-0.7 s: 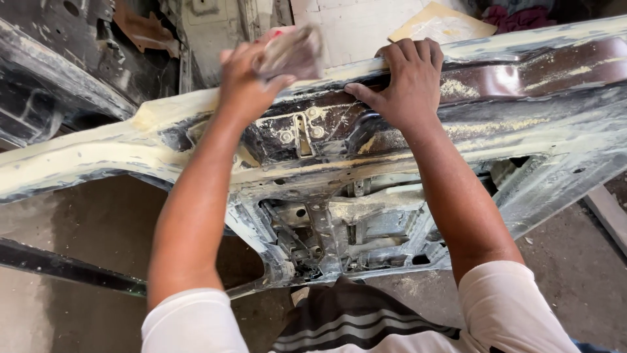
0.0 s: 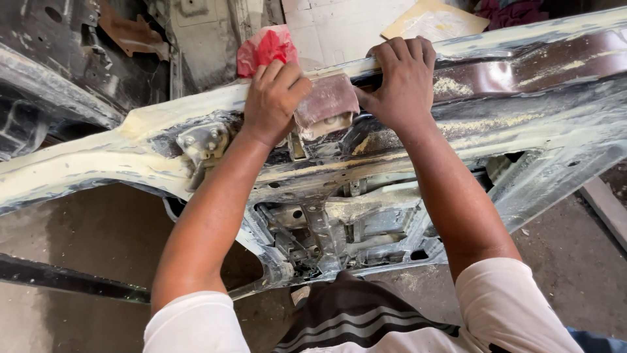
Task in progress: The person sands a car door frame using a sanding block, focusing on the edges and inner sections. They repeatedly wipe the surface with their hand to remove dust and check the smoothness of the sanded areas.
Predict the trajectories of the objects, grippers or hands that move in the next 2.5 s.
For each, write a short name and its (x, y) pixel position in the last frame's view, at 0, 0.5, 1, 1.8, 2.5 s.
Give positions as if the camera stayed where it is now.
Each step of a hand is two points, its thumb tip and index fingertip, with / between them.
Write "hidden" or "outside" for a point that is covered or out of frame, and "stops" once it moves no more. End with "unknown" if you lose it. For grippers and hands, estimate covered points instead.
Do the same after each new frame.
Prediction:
folded reddish sandpaper block: (323, 102) (314, 101) (298, 102) (293, 104) (306, 106)
left hand: (301, 85)/(303, 86) (294, 85)/(295, 86) (290, 90)/(285, 92) (272, 94)/(275, 94) (280, 90)/(281, 94)
right hand: (344, 90)/(381, 54) (347, 96)/(373, 54) (342, 115)/(370, 50) (339, 116)/(366, 54) (339, 109)/(370, 53)

